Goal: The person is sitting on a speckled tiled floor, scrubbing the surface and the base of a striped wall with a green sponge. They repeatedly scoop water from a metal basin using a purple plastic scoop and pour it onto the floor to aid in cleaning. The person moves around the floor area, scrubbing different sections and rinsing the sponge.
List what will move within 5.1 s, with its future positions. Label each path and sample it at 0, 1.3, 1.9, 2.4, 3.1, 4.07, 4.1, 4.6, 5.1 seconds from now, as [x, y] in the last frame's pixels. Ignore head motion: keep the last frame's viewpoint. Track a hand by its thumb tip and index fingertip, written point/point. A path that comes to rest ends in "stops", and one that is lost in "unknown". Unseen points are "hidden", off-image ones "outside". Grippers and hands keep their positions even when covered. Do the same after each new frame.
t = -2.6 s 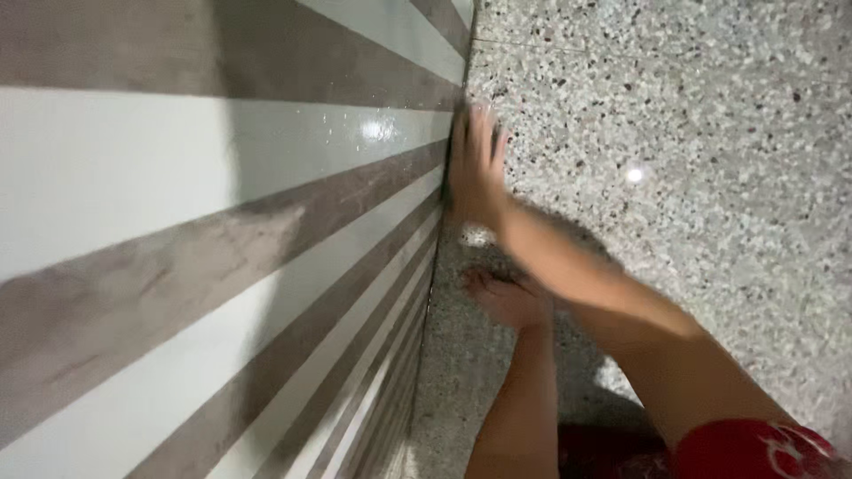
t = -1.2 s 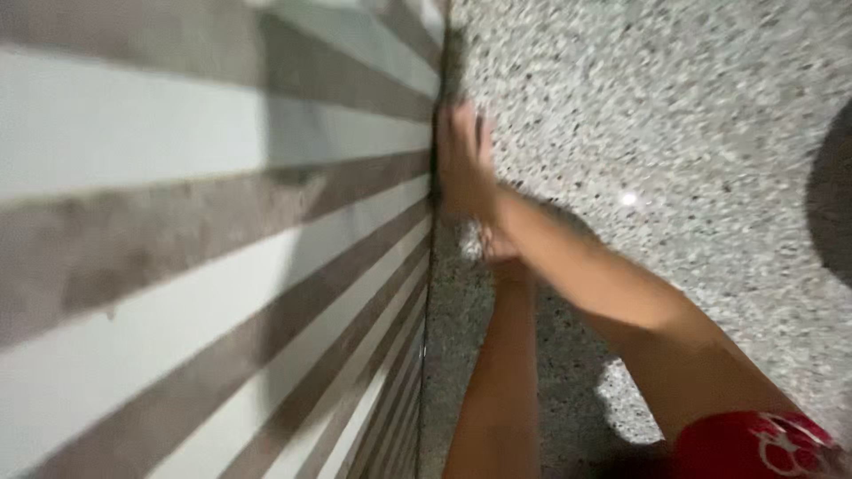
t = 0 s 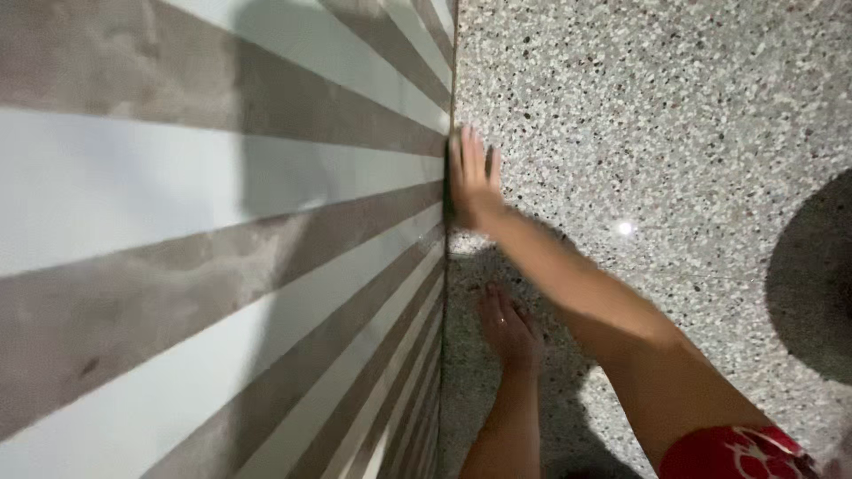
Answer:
green scrubbing sponge: [466, 176] [462, 192] [471, 120] [470, 99] outside [468, 52] [470, 35] [467, 119] [460, 195]
left hand: [522, 301]/[498, 283] [543, 191]/[514, 168] [538, 183]/[517, 162] [537, 182]/[514, 159] [534, 189]/[517, 167] [535, 174]/[515, 155] [536, 174]/[515, 155] [570, 277]/[552, 249] [551, 376]/[537, 347]
right hand: [465, 194]/[455, 131] [460, 186]/[457, 134] [473, 117]/[456, 69] [468, 103]/[454, 39] [472, 5]/outside [464, 101]/[469, 14] [462, 92]/outside [471, 163]/[458, 80] [455, 241]/[457, 172]

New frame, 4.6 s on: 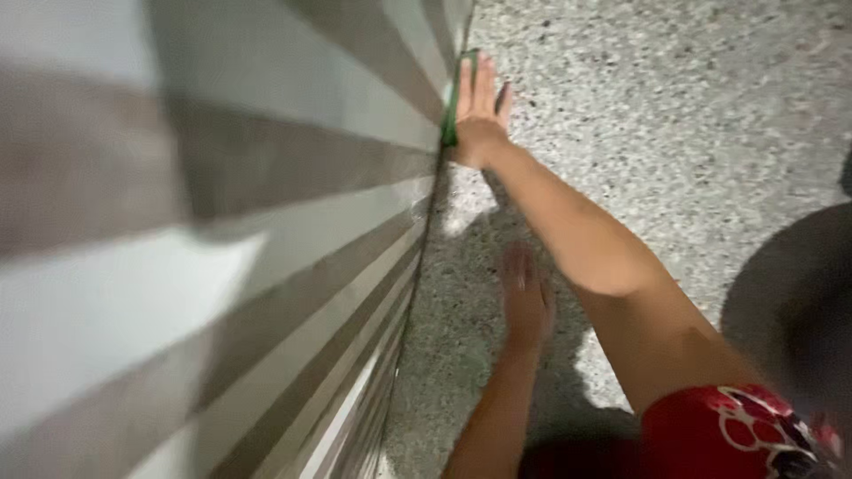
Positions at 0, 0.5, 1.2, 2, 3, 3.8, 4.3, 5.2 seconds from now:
green scrubbing sponge: [467, 100] [448, 178] [430, 267] [426, 278] [410, 349] [398, 411] [395, 392] outside
left hand: [542, 278]/[530, 247] [506, 373]/[497, 344] [493, 385]/[480, 355] [492, 380]/[482, 360] [466, 474]/[449, 450] [467, 471]/[447, 450] [465, 470]/[445, 451] outside
right hand: [463, 147]/[466, 57] [435, 225]/[448, 153] [433, 290]/[433, 241] [412, 315]/[429, 258] [399, 380]/[411, 331] [419, 429]/[394, 394] [387, 411]/[394, 382] outside

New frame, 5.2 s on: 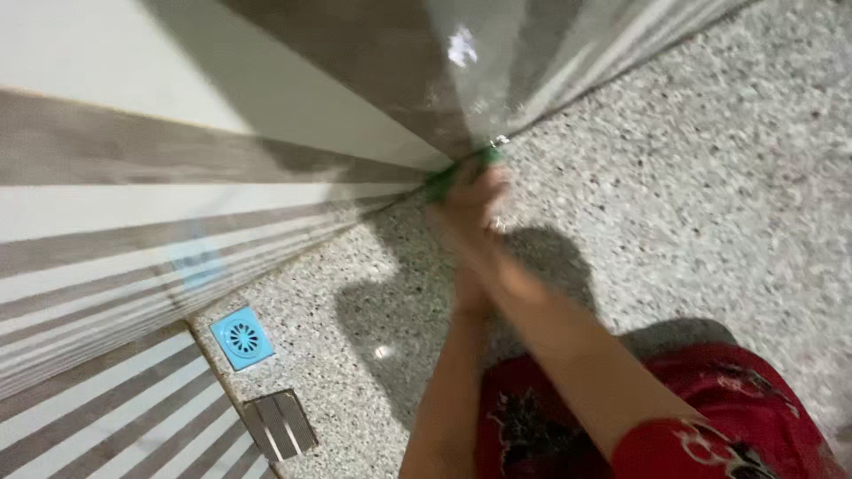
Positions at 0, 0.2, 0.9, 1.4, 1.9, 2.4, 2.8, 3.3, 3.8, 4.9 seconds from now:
green scrubbing sponge: [463, 177] [539, 127] [513, 135] [535, 181] [624, 260] [740, 307] [830, 349] outside [794, 402] outside
left hand: [504, 264]/[498, 233] [465, 276]/[459, 247] [465, 272]/[459, 246] [464, 274]/[459, 248] [586, 276]/[570, 236] [674, 328]/[663, 282] [718, 354]/[719, 309] [726, 350]/[718, 305] [727, 347]/[713, 300] [717, 325]/[713, 288]
right hand: [435, 176]/[488, 136] [494, 149]/[559, 109] [473, 155]/[527, 116] [507, 218]/[521, 173] [625, 270]/[628, 235] [722, 337]/[727, 300] [796, 359]/[801, 355] outside [769, 415]/[778, 399] outside

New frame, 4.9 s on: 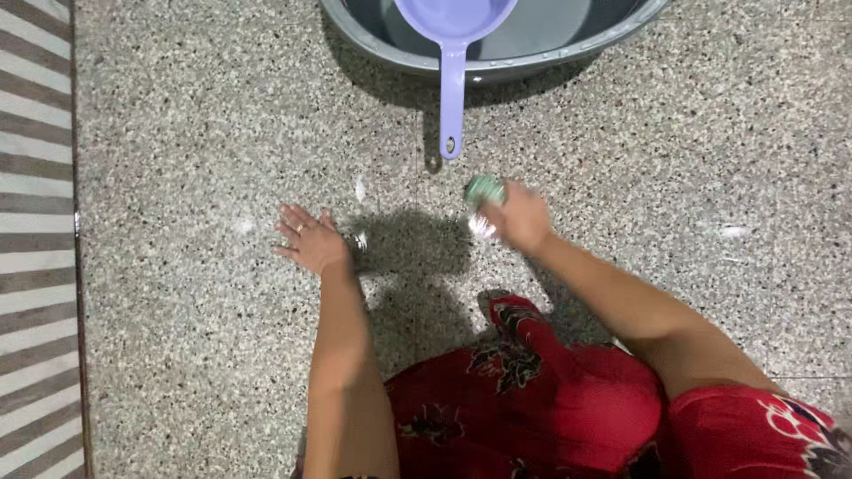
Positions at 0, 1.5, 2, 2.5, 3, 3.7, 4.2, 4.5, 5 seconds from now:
green scrubbing sponge: [489, 196] [539, 167] [548, 225] [607, 153] [588, 140] [597, 98] [580, 175] [673, 159] [656, 199]
purple plastic scoop: [454, 24] [454, 24] [454, 24] [454, 24] [454, 24] [454, 24] [454, 24] [454, 24] outside
left hand: [325, 214]/[289, 207] [492, 242]/[472, 213] [517, 221]/[489, 192] [529, 212]/[508, 179] [538, 198]/[515, 169] [542, 195]/[518, 162] [540, 194]/[513, 164] [545, 201]/[531, 170] [493, 78]/[427, 75]
right hand: [482, 210]/[485, 201] [538, 190]/[527, 160] [557, 232]/[539, 213] [608, 166]/[591, 142] [587, 148]/[593, 158] [584, 110]/[589, 82] [583, 170]/[578, 150] [672, 161]/[664, 177] [654, 222]/[646, 191]

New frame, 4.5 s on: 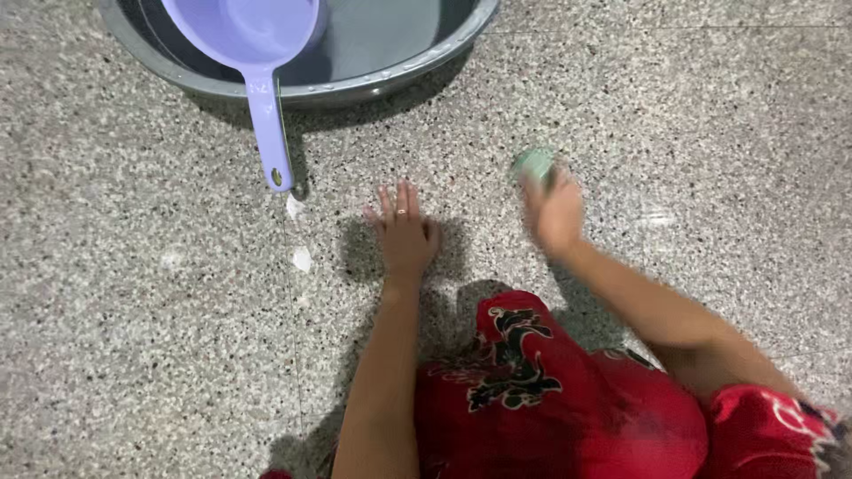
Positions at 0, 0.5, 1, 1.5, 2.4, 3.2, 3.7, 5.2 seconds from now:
green scrubbing sponge: [537, 170] [533, 208] [532, 195] [538, 197] [605, 218] [651, 237] [750, 215] [762, 131]
purple plastic scoop: [253, 37] [243, 16] outside outside [561, 122] [538, 97] [530, 91] [530, 91]
left hand: [428, 216]/[411, 186] [318, 101]/[217, 103] [313, 43]/[294, 56] [376, 41]/[365, 55] [572, 188]/[550, 191] [551, 152]/[524, 116] [606, 241]/[599, 201] [622, 213]/[619, 180]
right hand: [532, 173]/[534, 187] [534, 231]/[522, 201] [527, 221]/[518, 190] [527, 217]/[524, 188] [599, 243]/[593, 213] [641, 241]/[640, 225] [710, 230]/[718, 221] [739, 142]/[766, 109]

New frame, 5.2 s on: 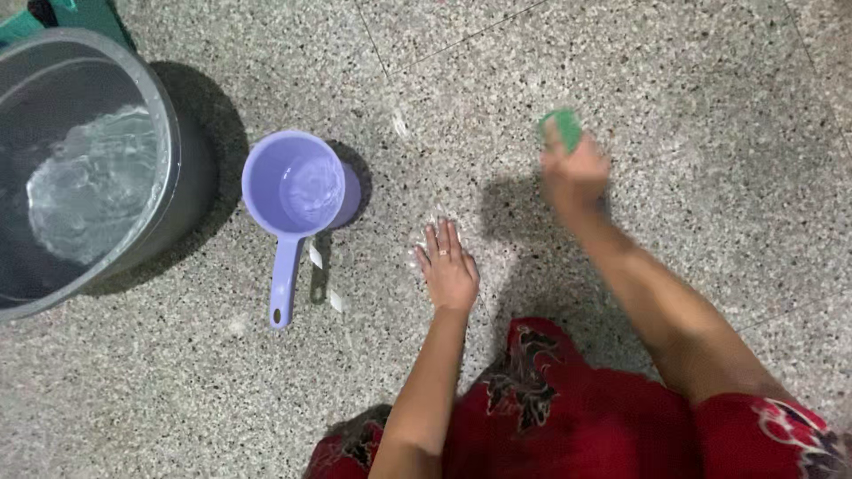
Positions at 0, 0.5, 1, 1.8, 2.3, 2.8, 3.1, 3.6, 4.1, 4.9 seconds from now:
green scrubbing sponge: [563, 133] [530, 268] [609, 296] [737, 314] [823, 322] [753, 316] outside outside outside [827, 261]
left hand: [464, 254]/[448, 224] [472, 250]/[448, 219] [467, 248]/[443, 216] [506, 261]/[483, 230] [644, 323]/[646, 282] [672, 321]/[678, 279] [706, 301]/[716, 262] [720, 297]/[729, 260] [720, 297]/[727, 261] [389, 214]/[386, 212]
right hand: [550, 149]/[553, 113] [531, 264]/[543, 248] [610, 314]/[611, 280] [726, 312]/[706, 325] [803, 322]/[782, 319] [794, 306]/[794, 294] outside outside outside [802, 269]/[835, 243]

